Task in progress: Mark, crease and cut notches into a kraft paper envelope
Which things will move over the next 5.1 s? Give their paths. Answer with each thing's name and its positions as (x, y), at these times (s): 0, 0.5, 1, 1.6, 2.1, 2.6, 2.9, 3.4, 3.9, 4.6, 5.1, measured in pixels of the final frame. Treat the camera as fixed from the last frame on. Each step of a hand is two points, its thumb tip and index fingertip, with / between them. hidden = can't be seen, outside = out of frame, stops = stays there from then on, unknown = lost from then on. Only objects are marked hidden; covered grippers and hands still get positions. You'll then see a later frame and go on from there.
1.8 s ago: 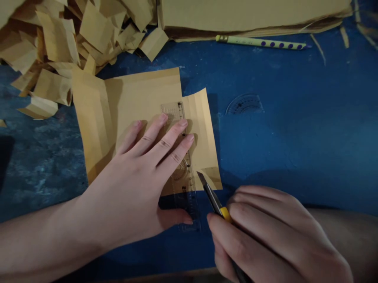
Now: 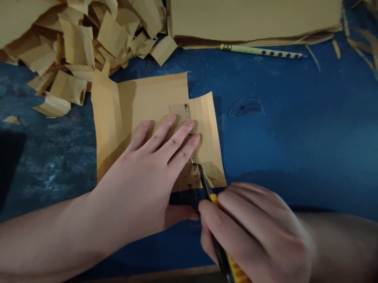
creased kraft paper envelope blank: (157, 126) (157, 126) (157, 126) (157, 126) (155, 135) (159, 138) (158, 139) (159, 138) (158, 141) (156, 144) (156, 144)
clear plastic ruler: (187, 166) (187, 166) (186, 167) (169, 173) (135, 164) (133, 157) (136, 168) (129, 172) (162, 188) (166, 183) (167, 184)
yellow utility knife: (223, 240) (218, 233) (259, 244) (247, 215) (247, 217) (270, 221) (272, 236) (254, 223) (261, 210) (267, 205) (267, 203)
left hand: (197, 196)/(199, 138) (198, 199)/(199, 137) (197, 208)/(196, 137) (182, 200)/(176, 142) (127, 156)/(129, 126) (147, 196)/(168, 173) (131, 203)/(159, 184) (141, 175)/(154, 174) (184, 191)/(186, 182) (182, 200)/(190, 186) (182, 198)/(189, 185)
right hand: (211, 214)/(201, 208) (226, 232)/(205, 232) (227, 206)/(220, 205) (220, 181)/(211, 178) (222, 183)/(211, 183) (227, 183)/(220, 178) (224, 188)/(216, 189) (217, 189)/(213, 186) (218, 190)/(216, 181) (226, 186)/(224, 179) (227, 184)/(223, 176)

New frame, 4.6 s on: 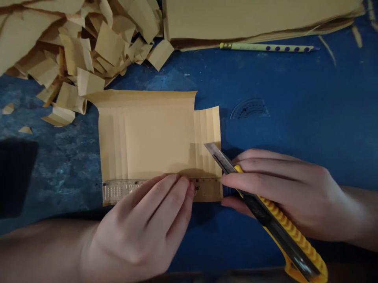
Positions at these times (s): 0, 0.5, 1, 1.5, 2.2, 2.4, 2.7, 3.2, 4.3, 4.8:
yellow utility knife: (269, 216) (269, 215) (271, 214) (271, 215) (272, 216) (331, 240) hidden (308, 189) (295, 191) (288, 174)
left hand: (181, 206)/(190, 192) (182, 204)/(189, 191) (183, 207)/(192, 190) (182, 212)/(194, 190) (187, 211)/(197, 193) (191, 208)/(193, 195) (189, 211)/(195, 194) (188, 219)/(196, 196) (196, 226)/(199, 204) (196, 226)/(201, 204)
right hand: (227, 193)/(223, 186) (227, 191)/(222, 183) (228, 190)/(225, 182) (227, 193)/(224, 182) (223, 196)/(222, 183) (235, 214)/(235, 181) (271, 193)/(256, 195) (246, 178)/(240, 188) (238, 191)/(249, 195) unknown

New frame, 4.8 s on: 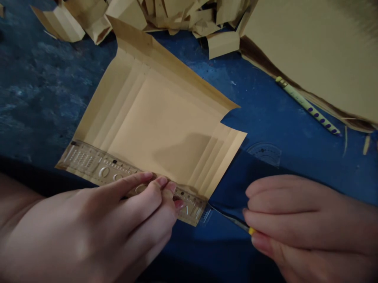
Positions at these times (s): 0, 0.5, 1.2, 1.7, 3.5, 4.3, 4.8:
clear plastic ruler: (137, 182) (137, 183) (136, 189) (135, 191) (129, 215) (125, 270) (140, 191)
yellow utility knife: (292, 243) (294, 223) (267, 215) (270, 215) hidden hidden (231, 177)
left hand: (155, 238)/(172, 217) (150, 230)/(172, 220) (152, 258)/(185, 238) (151, 263)/(175, 241) (130, 226)/(144, 214) outside/(135, 248) (130, 194)/(134, 192)

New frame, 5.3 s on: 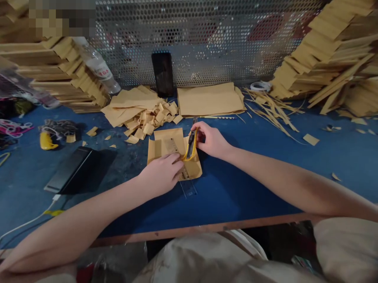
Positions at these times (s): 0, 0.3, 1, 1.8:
clear plastic ruler: (179, 168) (180, 168) (184, 164) (186, 160)
yellow utility knife: (191, 145) (199, 160) (214, 159) (214, 184)
left hand: (177, 172)/(180, 167) (180, 183)/(179, 168) (182, 178)/(187, 158) (191, 181)/(190, 154)
right hand: (194, 143)/(192, 132) (197, 161)/(194, 145) (205, 160)/(200, 146) (211, 188)/(201, 182)

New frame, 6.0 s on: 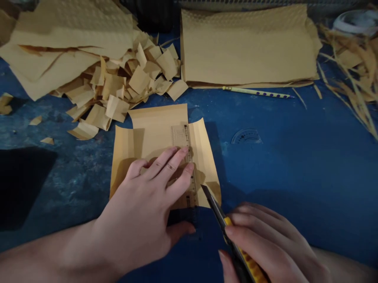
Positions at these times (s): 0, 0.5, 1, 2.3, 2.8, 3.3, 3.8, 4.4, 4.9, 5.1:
yellow utility knife: (236, 248) (256, 245) (256, 247) (259, 253) (246, 264) (240, 262) (238, 260) (239, 259) (232, 260) (223, 261)
left hand: (190, 213)/(193, 169) (196, 222)/(193, 155) (197, 224)/(193, 155) (200, 221)/(196, 155) (194, 217)/(197, 156) (195, 216)/(197, 156) (196, 217)/(197, 156) (197, 218)/(198, 156) (199, 219)/(198, 156) (198, 215)/(198, 156)
right hand: (232, 232)/(225, 232) (230, 211)/(221, 204) (230, 213)/(222, 206) (228, 218)/(221, 210) (229, 232)/(216, 227) (224, 228)/(212, 221) (221, 228)/(211, 221) (222, 227)/(212, 221) (216, 231)/(208, 222) (209, 231)/(205, 229)

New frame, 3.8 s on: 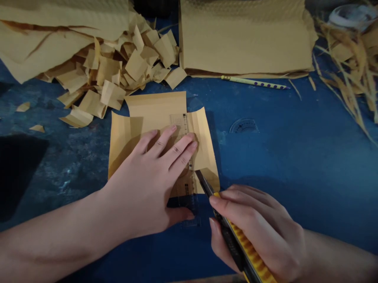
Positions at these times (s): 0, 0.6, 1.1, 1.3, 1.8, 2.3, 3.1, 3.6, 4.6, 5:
clear plastic ruler: (184, 169) (184, 169) (184, 168) (184, 168) (184, 168) (182, 168) (178, 170) (154, 161) (157, 178) (164, 178)
yellow utility knife: (236, 238) (237, 237) (230, 239) (221, 241) (221, 259) (267, 238) (259, 211) (258, 228) (271, 220) (254, 202)
left hand: (194, 204)/(195, 145) (195, 205)/(196, 145) (198, 206)/(196, 145) (196, 203)/(196, 145) (196, 206)/(196, 142) (194, 213)/(192, 141) (185, 210)/(186, 146) (168, 179)/(153, 138) (185, 191)/(176, 173) (181, 190)/(183, 171)
right hand: (219, 211)/(209, 204) (220, 210)/(210, 205) (214, 215)/(207, 206) (207, 216)/(203, 213) (216, 234)/(210, 249) (227, 199)/(224, 200) (217, 172)/(217, 174) (217, 188)/(216, 190) (226, 182)/(226, 176) (216, 189)/(215, 177)

